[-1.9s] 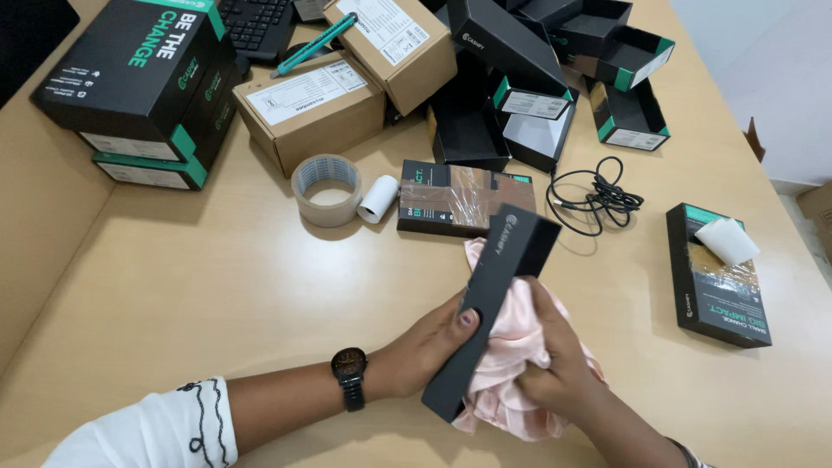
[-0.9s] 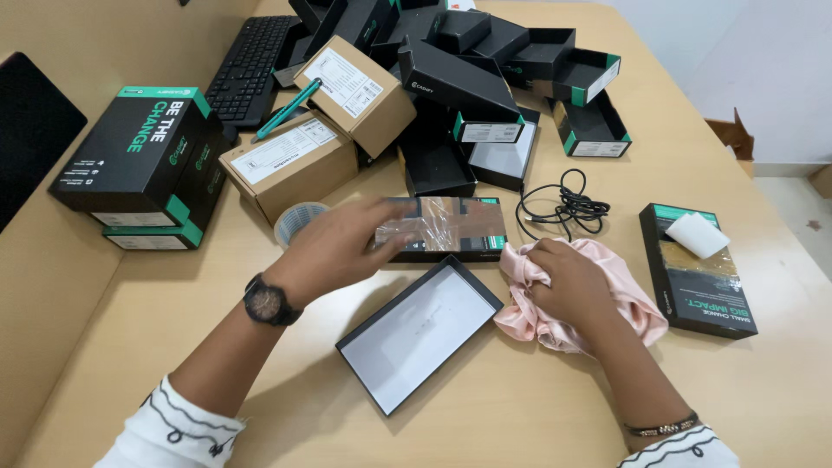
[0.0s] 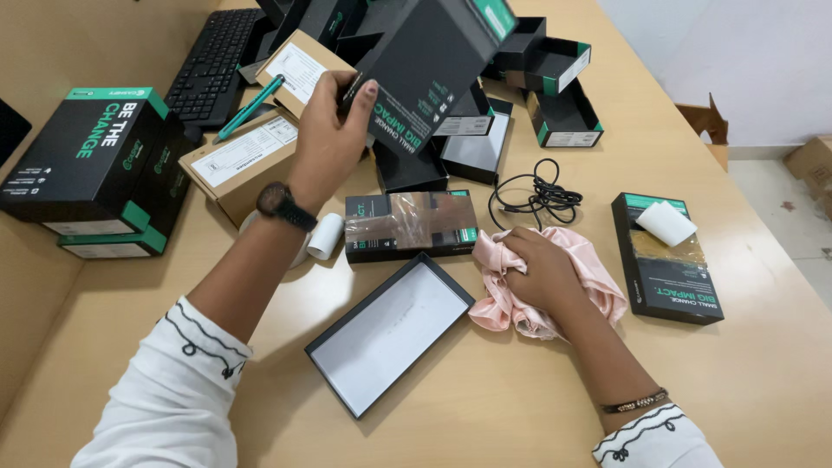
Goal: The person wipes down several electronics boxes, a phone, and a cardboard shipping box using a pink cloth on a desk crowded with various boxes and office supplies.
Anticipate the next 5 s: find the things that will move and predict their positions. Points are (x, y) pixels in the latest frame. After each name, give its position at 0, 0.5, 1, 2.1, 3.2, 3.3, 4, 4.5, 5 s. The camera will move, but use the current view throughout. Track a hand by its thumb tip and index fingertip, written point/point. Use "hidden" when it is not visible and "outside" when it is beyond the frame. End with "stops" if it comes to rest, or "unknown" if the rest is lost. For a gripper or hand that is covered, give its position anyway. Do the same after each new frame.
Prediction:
pink satin cloth: (553, 282) (551, 281) (550, 275) (531, 249) (520, 227) (542, 217) (528, 228) (467, 269) (499, 236)
taped black and green 'Be the Change' box lid: (464, 113) (464, 113) (469, 92) (407, 243) (403, 227) (404, 222) (462, 219) (447, 223) (432, 255)
flat black 'Small Change Big Impact' box: (426, 68) (414, 185) (382, 196) stops
left hand: (375, 90)/(364, 86) (400, 224)/(387, 190) (470, 136)/(471, 107) (408, 274)/(412, 252) (356, 228)/(390, 227) (357, 227)/(389, 229) (424, 312)/(425, 257) (416, 317)/(427, 269) (414, 317)/(431, 279)
right hand: (512, 271)/(499, 242) (505, 268)/(499, 245) (519, 264)/(505, 245) (484, 241)/(484, 179) (447, 273)/(435, 257) (476, 245)/(474, 223) (491, 240)/(506, 199) (422, 305)/(432, 277) (479, 257)/(495, 221)

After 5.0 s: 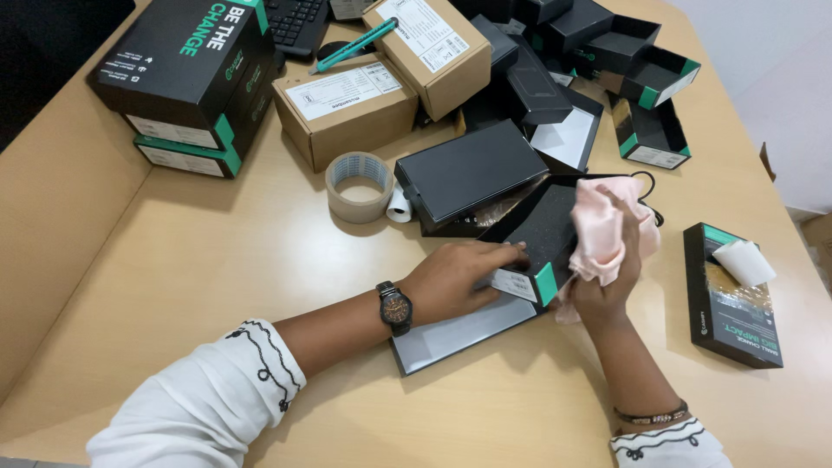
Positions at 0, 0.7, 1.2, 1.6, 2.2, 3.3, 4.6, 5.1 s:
pink satin cloth: (608, 231) (622, 229) (587, 256) (643, 226) (637, 296) (665, 273) stops
black box tray with white interior: (462, 328) (462, 328) (462, 328) (462, 328) (462, 328) (462, 328) (477, 312) (471, 319)
taped black and green 'Be the Change' box lid: (546, 234) (560, 240) (567, 219) (572, 225) (569, 228) (515, 245) (509, 279) (471, 295)
left hand: (494, 291)/(523, 258) (490, 295)/(519, 268) (500, 295)/(513, 248) (507, 291)/(519, 247) (498, 237)/(501, 192) (484, 210)/(498, 219) (427, 353)/(414, 235) (426, 357)/(405, 228)
right hand: (576, 248)/(602, 216) (612, 232)/(631, 189) (503, 285)/(522, 247) (643, 222)/(647, 197) (644, 240)/(638, 215) (531, 327)/(537, 211) (538, 348)/(519, 257) (499, 362)/(470, 272)

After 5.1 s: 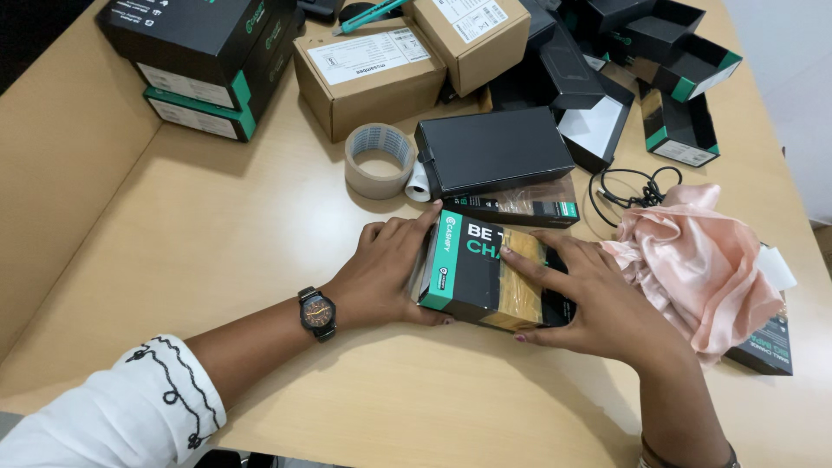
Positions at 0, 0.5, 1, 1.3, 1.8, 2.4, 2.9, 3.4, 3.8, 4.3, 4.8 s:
pink satin cloth: (689, 266) (689, 266) (689, 266) (689, 266) (689, 266) (689, 266) (689, 266) (696, 267) (657, 291) (632, 312) (631, 323)
black box tray with white interior: (491, 299) (509, 300) hidden hidden hidden hidden hidden hidden hidden hidden hidden
taped black and green 'Be the Change' box lid: (501, 273) (505, 275) (496, 277) (475, 300) (268, 267) (167, 180) (185, 186) stops
flat black 'Small Change Big Impact' box: (494, 151) (494, 151) (494, 151) (494, 151) (494, 151) (494, 151) (494, 151) (537, 162) (529, 283) (526, 286) (539, 289)
left hand: (446, 332)/(435, 199) (450, 335)/(467, 216) (447, 328)/(465, 228) (437, 365)/(486, 276) (312, 330)/(284, 247) (235, 202)/(158, 144) (477, 216)/(465, 121) (502, 217)/(516, 111) (510, 338)/(540, 241) (499, 352)/(518, 234) (511, 349)/(525, 235)
right hand: (519, 343)/(499, 251) (507, 350)/(496, 250) (502, 341)/(494, 250) (483, 357)/(483, 277) (378, 358)/(357, 305) (354, 347)/(324, 296) (606, 241)/(670, 177) (718, 252)/(746, 226) (576, 304)/(575, 260) (520, 322)/(504, 260) (502, 333)/(496, 288)

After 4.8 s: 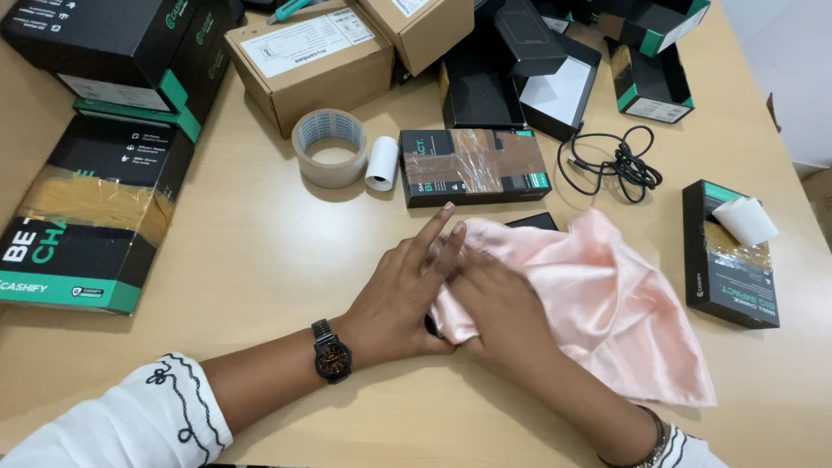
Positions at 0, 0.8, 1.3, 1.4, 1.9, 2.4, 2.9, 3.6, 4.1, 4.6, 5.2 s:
pink satin cloth: (585, 299) (635, 279) (627, 252) (621, 264) (590, 280) (569, 282) (651, 293) (637, 285) (602, 280) (580, 276) (684, 279)
flat black 'Small Change Big Impact' box: (487, 276) (488, 268) (498, 292) (494, 299) (474, 287) (464, 287) (480, 264) (476, 270) (472, 263) (466, 267) (488, 307)
left hand: (467, 340)/(461, 222) (453, 273)/(446, 204) (440, 262)/(455, 275) (442, 259)/(462, 284) (428, 252)/(446, 248) (424, 249)/(442, 240) (434, 260)/(433, 235) (458, 356)/(488, 278) (453, 323)/(420, 199) (448, 321)/(422, 195) (416, 354)/(442, 218)
right hand: (462, 323)/(450, 278) (563, 238)/(562, 207) (572, 215)/(616, 190) (535, 231)/(559, 191) (488, 297)/(468, 248) (464, 301)/(451, 257) (558, 213)/(561, 198) (548, 264)/(536, 219) (492, 274)/(478, 213) (507, 304)/(462, 250) (595, 235)/(596, 203)

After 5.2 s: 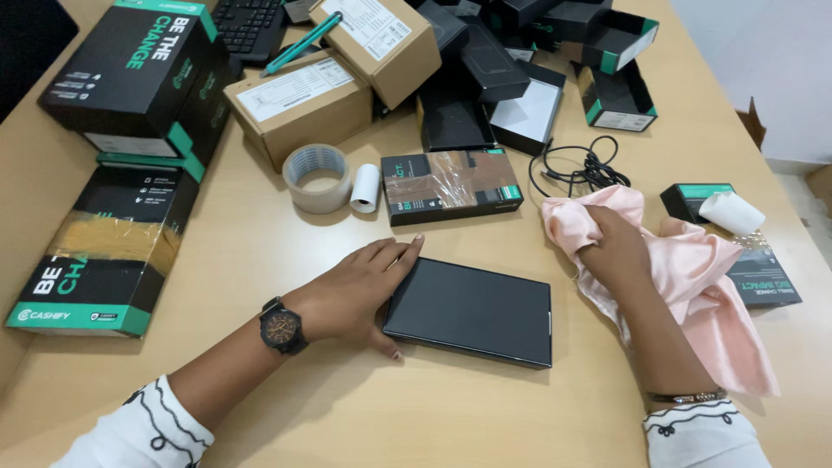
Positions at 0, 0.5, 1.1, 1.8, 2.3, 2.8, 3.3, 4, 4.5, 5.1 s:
pink satin cloth: (663, 273) (667, 280) (695, 272) (667, 288) (669, 291) (667, 291) (674, 288) (680, 275) (691, 271) (641, 275)
flat black 'Small Change Big Impact' box: (471, 311) (500, 314) stops
taped black box tray with white interior: (528, 109) (552, 101) (537, 130) (561, 147) (609, 148) stops
black box insert with phone outline: (491, 60) (491, 60) (491, 60) (491, 60) (504, 52) (500, 58) (543, 91) stops
black and green 'Be the Change' box lid: hidden hidden outside outside outside outside outside outside (545, 44) (534, 224)
left hand: (403, 358)/(420, 229) (544, 147)/(561, 115) (457, 86)/(486, 96) (530, 184)/(543, 145) (549, 94)/(545, 73) (503, 95)/(502, 80) (482, 66)/(495, 38) (467, 12)/outside (443, 29)/(476, 68) (488, 216)/(505, 219)
right hand: (576, 237)/(574, 208) (568, 239)/(563, 205) (588, 199)/(598, 192) (551, 246)/(556, 220) (519, 254)/(538, 229) (522, 250)/(539, 227) (522, 250)/(535, 228) (540, 248)/(539, 220) (560, 224)/(565, 212) (511, 268)/(509, 217)

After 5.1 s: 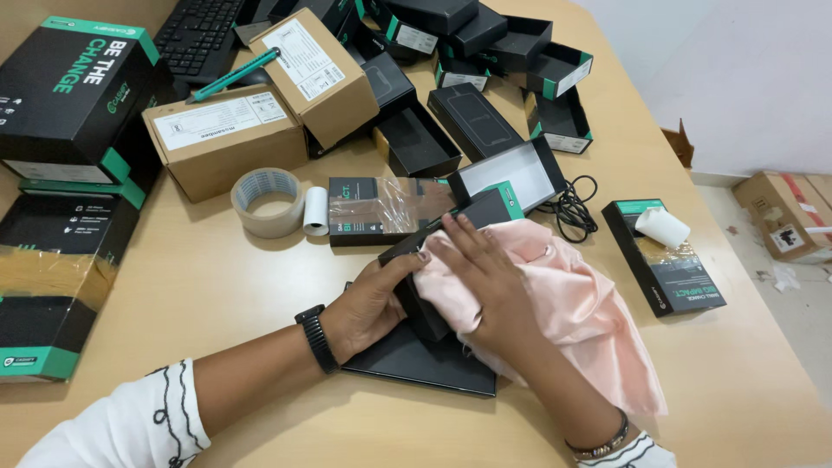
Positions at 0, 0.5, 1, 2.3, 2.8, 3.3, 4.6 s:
pink satin cloth: (553, 299) (538, 290) (522, 283) (556, 252) (564, 248) (514, 301) (502, 290)
black and green 'Be the Change' box lid: (452, 254) (451, 235) (465, 203) (499, 275) (505, 282) (488, 208) (381, 192)
left hand: (413, 246)/(435, 246) (418, 266)/(435, 248) (432, 303)/(438, 270) (436, 353)/(474, 316) (436, 364)/(480, 322) (456, 324)/(466, 250) (390, 221)/(380, 185)
right hand: (437, 296)/(432, 247) (430, 279)/(425, 223) (415, 272)/(408, 241) (514, 214)/(493, 200) (544, 169)/(535, 153) (457, 251)/(452, 239) (477, 230)/(474, 222)

